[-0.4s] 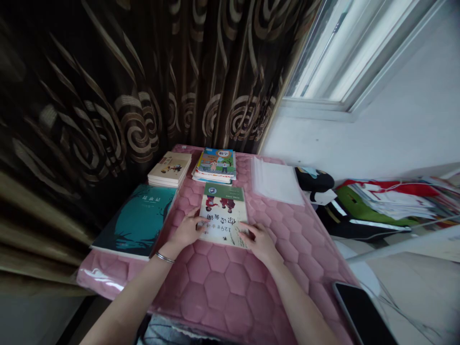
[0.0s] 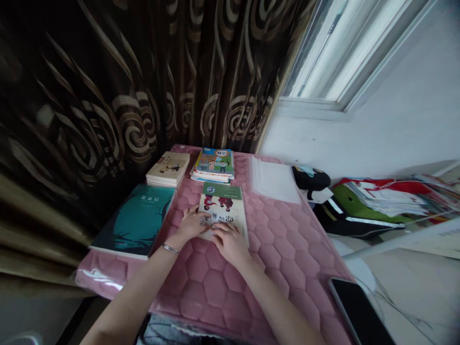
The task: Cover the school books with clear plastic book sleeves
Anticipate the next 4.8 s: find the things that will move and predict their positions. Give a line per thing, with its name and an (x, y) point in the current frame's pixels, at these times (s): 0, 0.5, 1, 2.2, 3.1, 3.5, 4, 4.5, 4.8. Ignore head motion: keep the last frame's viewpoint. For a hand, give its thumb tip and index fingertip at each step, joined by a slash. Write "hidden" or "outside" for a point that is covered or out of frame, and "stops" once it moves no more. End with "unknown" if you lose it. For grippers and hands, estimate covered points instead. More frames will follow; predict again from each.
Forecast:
cream and green illustrated book: (222, 211) (220, 211) (221, 211) (221, 212) (222, 211) (221, 212) (221, 213) (221, 226) (223, 229)
left hand: (209, 227)/(212, 217) (198, 228)/(206, 220) (197, 228)/(205, 227) (193, 236)/(200, 232) (206, 240)/(210, 236) (192, 237)/(198, 232) (199, 225)/(197, 220) unknown
right hand: (214, 235)/(209, 233) (241, 238)/(233, 236) (240, 238)/(232, 237) (247, 246)/(240, 241) (230, 241)/(230, 242) (245, 245)/(243, 244) (242, 232)/(242, 238) (239, 207)/(238, 204) (247, 206)/(249, 208)

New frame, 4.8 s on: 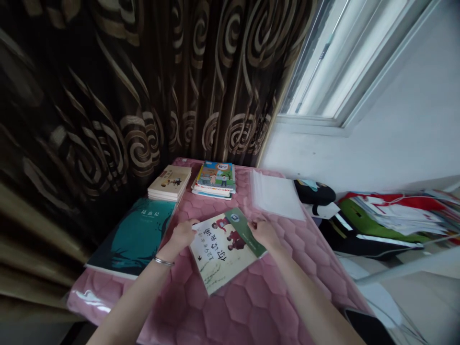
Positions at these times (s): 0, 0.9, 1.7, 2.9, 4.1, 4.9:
cream and green illustrated book: (225, 246) (228, 230) stops
left hand: (193, 232)/(199, 224) (198, 209)/(196, 202) (211, 226)/(215, 224) (211, 245)/(216, 243) (215, 251)/(220, 248) (189, 240)/(199, 239)
right hand: (250, 222)/(251, 224) (254, 225)/(256, 234) (256, 224)/(258, 232) (230, 248)/(231, 250) (240, 255)/(241, 254) (265, 257)/(262, 258)

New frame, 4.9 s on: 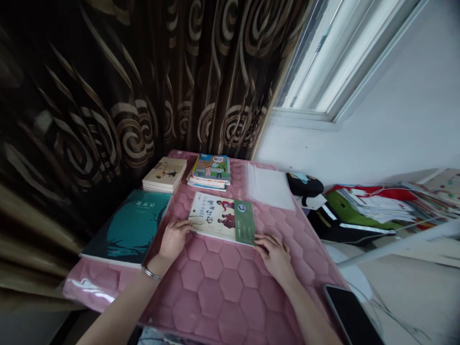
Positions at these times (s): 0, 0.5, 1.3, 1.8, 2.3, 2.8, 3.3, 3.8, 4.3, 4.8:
cream and green illustrated book: (222, 218) (221, 218) (219, 225) (222, 225) (219, 223) (218, 222) (221, 221) (221, 226) (230, 206) (231, 210)
left hand: (184, 230)/(194, 229) (180, 231)/(194, 228) (180, 227)/(186, 219) (200, 220)/(196, 214) (199, 216)/(196, 214) (199, 215)/(198, 217) (204, 216)/(204, 220) (206, 223)/(203, 222) (201, 214)/(202, 209) (199, 204)/(201, 205)
right hand: (257, 244)/(254, 245) (247, 232)/(246, 234) (237, 213)/(243, 211) (238, 226)/(245, 231) (236, 222)/(233, 229) (234, 223)/(232, 225) (236, 222)/(233, 222) (239, 225)/(236, 231) (250, 221)/(247, 220) (252, 219)/(248, 219)

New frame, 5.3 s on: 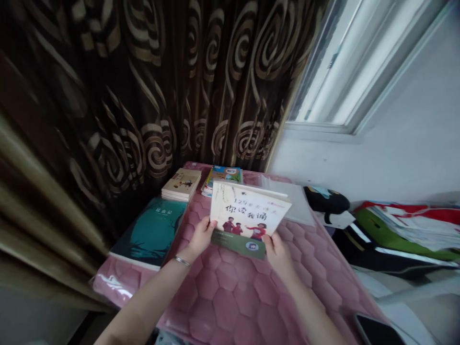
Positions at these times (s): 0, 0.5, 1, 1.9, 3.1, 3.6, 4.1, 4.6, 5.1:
cream and green illustrated book: (244, 218) (196, 245) (154, 234) (156, 232) (154, 229) stops
clear plastic book sleeve: hidden hidden hidden hidden hidden hidden (287, 199) (286, 200) (261, 251)
left hand: (215, 221)/(217, 222) (174, 229)/(170, 237) (132, 226)/(134, 222) (127, 233)/(131, 233) (141, 225)/(142, 216) (212, 230)/(213, 223) (211, 230)/(213, 223) (211, 231)/(213, 223) (209, 225)/(212, 223)
right hand: (264, 235)/(262, 237) (218, 245)/(217, 251) (170, 230)/(171, 239) (173, 230)/(175, 233) (170, 252)/(169, 245) (243, 238)/(238, 241) (275, 207)/(278, 203) (279, 203)/(277, 202) (238, 267)/(231, 263)

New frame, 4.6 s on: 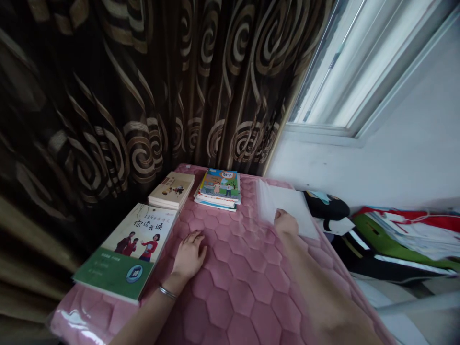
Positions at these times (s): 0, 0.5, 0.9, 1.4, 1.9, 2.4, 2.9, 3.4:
clear plastic book sleeve: (287, 210) (261, 277) (246, 284) (248, 281) (231, 268) (233, 268) (235, 279) (245, 280)
left hand: (204, 246)/(206, 237) (201, 240)/(205, 237) (204, 243)/(204, 238) outside/(296, 332) (251, 321)/(255, 290) (185, 262)/(195, 249) (167, 277)/(177, 267) (242, 288)/(247, 264)
right hand: (279, 213)/(277, 211) (234, 297)/(226, 291) (272, 263)/(266, 257) (282, 258)/(275, 250) (253, 273)/(245, 261) (270, 264)/(266, 256) (301, 280)/(290, 274) (276, 272)/(273, 259)

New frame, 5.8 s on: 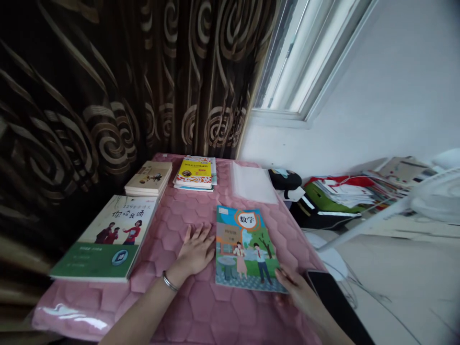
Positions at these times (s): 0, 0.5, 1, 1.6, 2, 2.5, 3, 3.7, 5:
left hand: (213, 250)/(216, 235) (221, 278)/(222, 246) (220, 286)/(223, 253) (222, 287)/(222, 253) (220, 285)/(222, 252) (220, 285)/(221, 251) (220, 285)/(222, 251) (230, 286)/(227, 253) (222, 289)/(223, 254)
right hand: (271, 269)/(268, 266) (267, 246)/(269, 253) (268, 247)/(268, 252) (269, 246)/(266, 245) (268, 246)/(267, 246) (269, 247)/(268, 246) (267, 247)/(268, 247) (270, 243)/(272, 251) (269, 249)/(268, 243)

